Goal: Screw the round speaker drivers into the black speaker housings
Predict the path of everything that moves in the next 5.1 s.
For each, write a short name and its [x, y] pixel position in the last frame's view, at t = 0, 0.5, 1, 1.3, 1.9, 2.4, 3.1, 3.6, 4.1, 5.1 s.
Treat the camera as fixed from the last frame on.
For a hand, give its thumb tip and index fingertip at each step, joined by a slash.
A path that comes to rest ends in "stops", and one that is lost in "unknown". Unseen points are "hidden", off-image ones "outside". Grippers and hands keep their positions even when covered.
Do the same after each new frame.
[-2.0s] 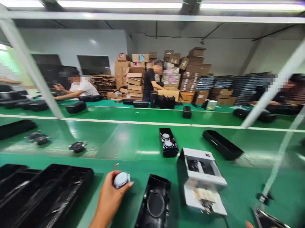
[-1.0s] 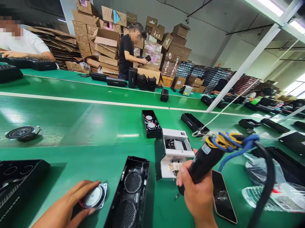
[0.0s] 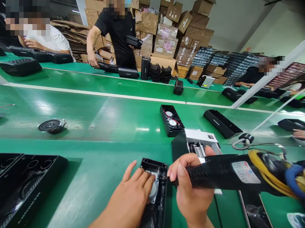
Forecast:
black electric screwdriver: [224, 173] [208, 168] [193, 154] [189, 160] outside [284, 219] [221, 195] [210, 188] [197, 189] outside
left hand: [144, 194]/[156, 177] [145, 193]/[155, 177] [147, 188]/[156, 174] [145, 188]/[155, 173] [143, 189]/[150, 172] [147, 194]/[154, 175] [147, 195]/[157, 177] [148, 193]/[156, 184] [147, 189]/[154, 175] [149, 203]/[156, 177]
right hand: [182, 164]/[210, 147] [174, 162]/[193, 148] [166, 160]/[171, 159] [164, 161]/[172, 153] [246, 177]/outside [223, 192]/[255, 172] [176, 183]/[196, 168] [169, 184]/[178, 174] [172, 187]/[180, 174] [237, 222]/[246, 218]

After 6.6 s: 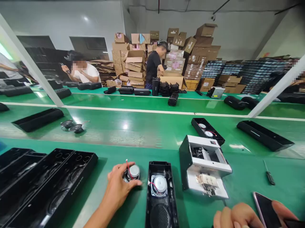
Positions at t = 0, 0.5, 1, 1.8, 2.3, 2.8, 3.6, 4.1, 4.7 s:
round silver speaker driver: [132, 173] [145, 197] [163, 218] [165, 221] [166, 221] [166, 220] [164, 208] [163, 203] [166, 197]
black speaker housing: [161, 198] [161, 198] [161, 198] [161, 198] [161, 198] [161, 198] [161, 198] [165, 191] [165, 187]
black electric screwdriver: hidden hidden [237, 213] [223, 209] [219, 217] [199, 215] [274, 222] outside [258, 227]
left hand: [139, 179]/[133, 164] [142, 208]/[144, 183] outside/[166, 210] outside/[164, 217] outside/[165, 216] outside/[165, 219] unknown

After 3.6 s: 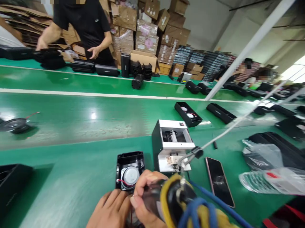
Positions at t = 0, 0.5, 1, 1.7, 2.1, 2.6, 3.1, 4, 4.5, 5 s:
round silver speaker driver: [135, 201] [133, 195] [136, 190] [136, 191] [137, 191] [138, 188] [134, 192] [126, 195] stops
black speaker housing: [131, 190] [134, 187] [132, 185] [130, 185] [130, 185] [135, 182] [137, 185] [119, 208] [118, 201] [120, 201]
black electric screwdriver: [232, 201] [281, 192] [217, 205] [196, 197] [194, 196] [219, 199] [254, 203] [212, 185] [182, 180] [173, 194]

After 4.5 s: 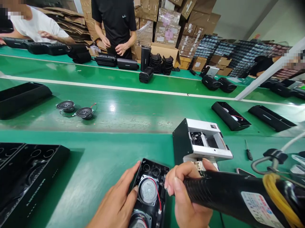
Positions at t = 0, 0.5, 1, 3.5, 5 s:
black speaker housing: [147, 199] [148, 199] [147, 200] [147, 208] [148, 194]
black electric screwdriver: [231, 195] [218, 210] hidden [238, 217] outside
left hand: [134, 181]/[140, 162] [134, 183]/[140, 163] [136, 180]/[139, 162] [148, 175]/[151, 185] [141, 164]/[146, 168]
right hand: [177, 176]/[201, 161] [170, 186]/[195, 176] unknown

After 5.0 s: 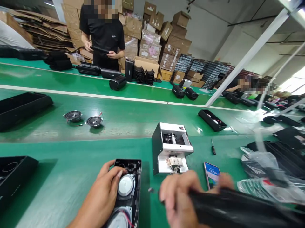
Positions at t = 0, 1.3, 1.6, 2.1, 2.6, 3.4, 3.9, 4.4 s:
black speaker housing: [125, 198] [124, 204] [124, 203] [126, 202] [127, 198] [130, 190] stops
black electric screwdriver: [226, 210] hidden [179, 182] [171, 180] [186, 172] [211, 160] [193, 207] [188, 200]
left hand: [119, 168]/[126, 173] [122, 190]/[124, 203] [122, 191]/[124, 204] [123, 192]/[126, 204] [118, 184]/[127, 185] [121, 171]/[124, 182] [120, 174]/[124, 183] [121, 176]/[125, 183]

